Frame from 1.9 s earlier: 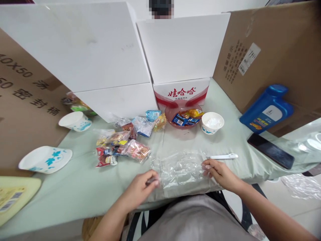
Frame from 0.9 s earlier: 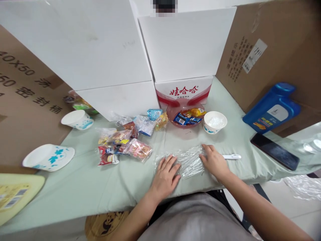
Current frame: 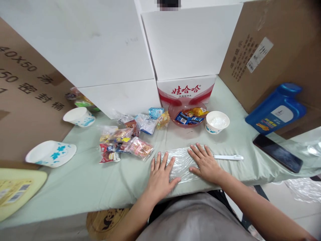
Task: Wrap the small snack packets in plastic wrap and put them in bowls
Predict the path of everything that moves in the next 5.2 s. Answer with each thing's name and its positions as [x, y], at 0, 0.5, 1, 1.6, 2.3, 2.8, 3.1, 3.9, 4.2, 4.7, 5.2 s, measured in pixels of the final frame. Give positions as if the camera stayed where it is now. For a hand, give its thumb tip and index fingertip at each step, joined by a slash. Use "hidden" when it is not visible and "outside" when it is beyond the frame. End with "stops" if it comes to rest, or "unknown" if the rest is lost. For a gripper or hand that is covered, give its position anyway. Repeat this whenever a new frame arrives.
clear plastic wrap sheet: [181, 165] [181, 167] [180, 162] [186, 164] [184, 161] [182, 158] [181, 160] [178, 161] [181, 161] [176, 156] [176, 153]
left hand: [177, 177]/[175, 158] [156, 184]/[162, 185] [154, 161]/[154, 157] [170, 165]/[171, 157] [194, 191]/[194, 169] [195, 190]/[193, 168] [191, 188]/[188, 168] [174, 175]/[177, 164] [176, 165]/[179, 160] [172, 163]/[176, 152] [174, 163]/[179, 159]
right hand: [189, 168]/[187, 151] [210, 185]/[204, 175] [205, 154]/[203, 154] [204, 161]/[205, 163] [192, 148]/[185, 153] [183, 151]/[179, 151] [180, 157]/[176, 153] [186, 174]/[181, 172] [187, 177]/[180, 174] [180, 156]/[178, 157] [177, 149]/[178, 149]

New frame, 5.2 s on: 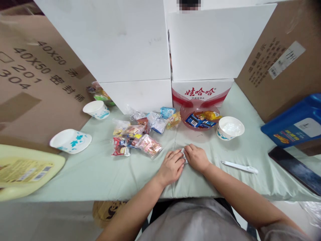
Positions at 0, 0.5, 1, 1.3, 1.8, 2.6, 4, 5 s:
clear plastic wrap sheet: [150, 146] [150, 146] [150, 146] [150, 146] [150, 145] [188, 155] [189, 165] [191, 170]
pink snack packet: [150, 146] [150, 146] [150, 146] [150, 146] [150, 145] [188, 155] [192, 166] [193, 158]
white utility knife: [240, 167] [240, 167] [240, 167] [240, 167] [235, 166] [236, 166] [254, 184] [254, 184]
left hand: [182, 164]/[187, 161] [179, 162]/[182, 159] [179, 161]/[182, 161] [180, 161]/[182, 160] [144, 146]/[140, 139] [183, 162]/[185, 161] [177, 167]/[181, 161] [183, 187]/[184, 190]
right hand: [186, 151]/[186, 151] [188, 161]/[183, 159] [228, 128]/[226, 128] [222, 126]/[221, 128] [235, 163]/[235, 162] [232, 164]/[230, 162] [200, 161]/[195, 159] [211, 184]/[206, 186]

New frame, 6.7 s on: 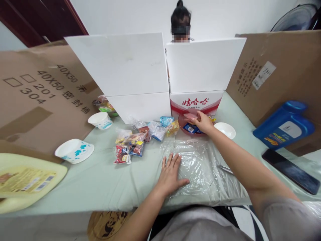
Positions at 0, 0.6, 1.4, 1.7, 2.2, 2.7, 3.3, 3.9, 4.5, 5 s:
clear plastic wrap sheet: [196, 169] [193, 171] [183, 174] [186, 177] [185, 168] [189, 167] [183, 167] [186, 171] [185, 166] [187, 166]
left hand: [187, 181]/[182, 157] [186, 180]/[182, 160] [165, 208]/[168, 195] [158, 204]/[163, 207] [162, 159]/[160, 155] [175, 167]/[177, 161] [177, 178]/[175, 159] [156, 185]/[163, 185] [161, 161]/[161, 156] [181, 181]/[181, 163]
right hand: [193, 118]/[195, 112] [193, 160]/[196, 144] [214, 193]/[208, 194] [219, 193]/[215, 198] [208, 158]/[204, 156] [204, 158]/[204, 157] [192, 175]/[189, 159] [218, 185]/[212, 183] [210, 161]/[209, 159] [200, 188]/[196, 165]

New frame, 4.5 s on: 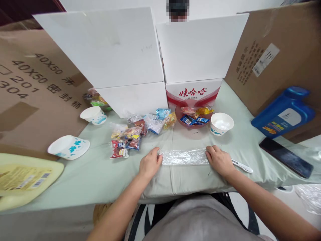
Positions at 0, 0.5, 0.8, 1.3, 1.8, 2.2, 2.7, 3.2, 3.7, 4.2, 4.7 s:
clear plastic wrap sheet: [184, 157] [186, 158] [192, 169] [191, 171] [197, 167] [194, 167] [193, 165] [192, 162] [188, 156] [191, 154] [219, 120]
left hand: [159, 154]/[158, 149] [179, 173]/[179, 155] [187, 172]/[186, 161] [184, 177]/[186, 167] [192, 192]/[198, 182] [192, 192]/[196, 185] [190, 168]/[188, 169] [187, 167]/[190, 167] [181, 165]/[189, 163] [186, 165]/[191, 160] [184, 164]/[187, 162]
right hand: [208, 151]/[207, 150] [199, 178]/[194, 156] [210, 193]/[203, 173] [218, 188]/[208, 187] [195, 157]/[193, 157] [188, 154]/[189, 150] [195, 149]/[194, 144] [196, 177]/[191, 176] [190, 151]/[190, 152] [194, 148]/[191, 147] [218, 122]/[216, 121]

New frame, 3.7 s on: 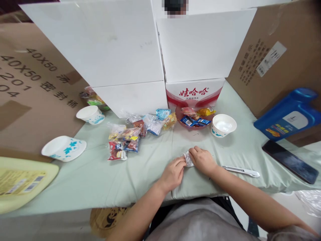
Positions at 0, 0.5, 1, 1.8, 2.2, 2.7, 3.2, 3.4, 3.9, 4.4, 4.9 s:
clear plastic wrap sheet: [189, 159] [191, 157] [221, 122] hidden hidden hidden hidden hidden hidden hidden hidden
clear plastic wrap sheet: [154, 125] [154, 125] [154, 125] [154, 125] [154, 124] [187, 159] [184, 160] [186, 161] [184, 161] [181, 159] [190, 149]
blue snack packet: [155, 127] [155, 127] [155, 127] [155, 127] [154, 126] [187, 159] [183, 161] [186, 161] [185, 162] [186, 160] [192, 151]
white utility knife: [241, 171] [241, 171] [241, 171] [233, 166] [234, 167] [229, 167] [203, 162] [208, 158] [234, 161] stops
left hand: [181, 168]/[189, 166] [186, 168]/[192, 163] [184, 167]/[187, 165] [176, 152]/[177, 142] [158, 133]/[160, 127] [183, 165]/[188, 160] [185, 167]/[184, 153] [184, 167]/[186, 155] [178, 161]/[179, 163] [173, 153]/[173, 152] [162, 148]/[161, 149]
right hand: [191, 153]/[191, 154] [195, 151]/[192, 149] [221, 124]/[218, 122] [232, 164]/[229, 160] [233, 164]/[231, 160] [224, 167]/[226, 166] [189, 160]/[191, 161] [205, 157]/[206, 158] [193, 167]/[188, 160] [194, 163]/[192, 165] [221, 154]/[221, 155]

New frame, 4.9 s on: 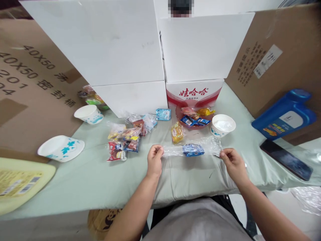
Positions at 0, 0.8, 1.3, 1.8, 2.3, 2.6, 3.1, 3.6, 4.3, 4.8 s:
clear plastic wrap sheet: [191, 148] [191, 164] [197, 175] [196, 170] [201, 168] [202, 169] [194, 172] [189, 169] stops
blue snack packet: [193, 150] [196, 158] [196, 158] [194, 159] [202, 118] [193, 122] [196, 122] stops
left hand: [163, 148]/[162, 149] [179, 179]/[181, 183] [180, 174]/[184, 166] [187, 177]/[185, 157] [187, 177]/[185, 160] [187, 177]/[185, 160] [179, 185]/[180, 163] [161, 213]/[171, 195] [160, 168]/[160, 165] [160, 165]/[159, 162]
right hand: [221, 153]/[221, 154] [219, 170]/[211, 166] [214, 169]/[209, 160] [201, 165]/[192, 153] [205, 124]/[203, 116] [201, 126]/[197, 118] [198, 177]/[196, 150] [222, 205]/[208, 181] [215, 160]/[213, 161] [212, 153]/[211, 148]

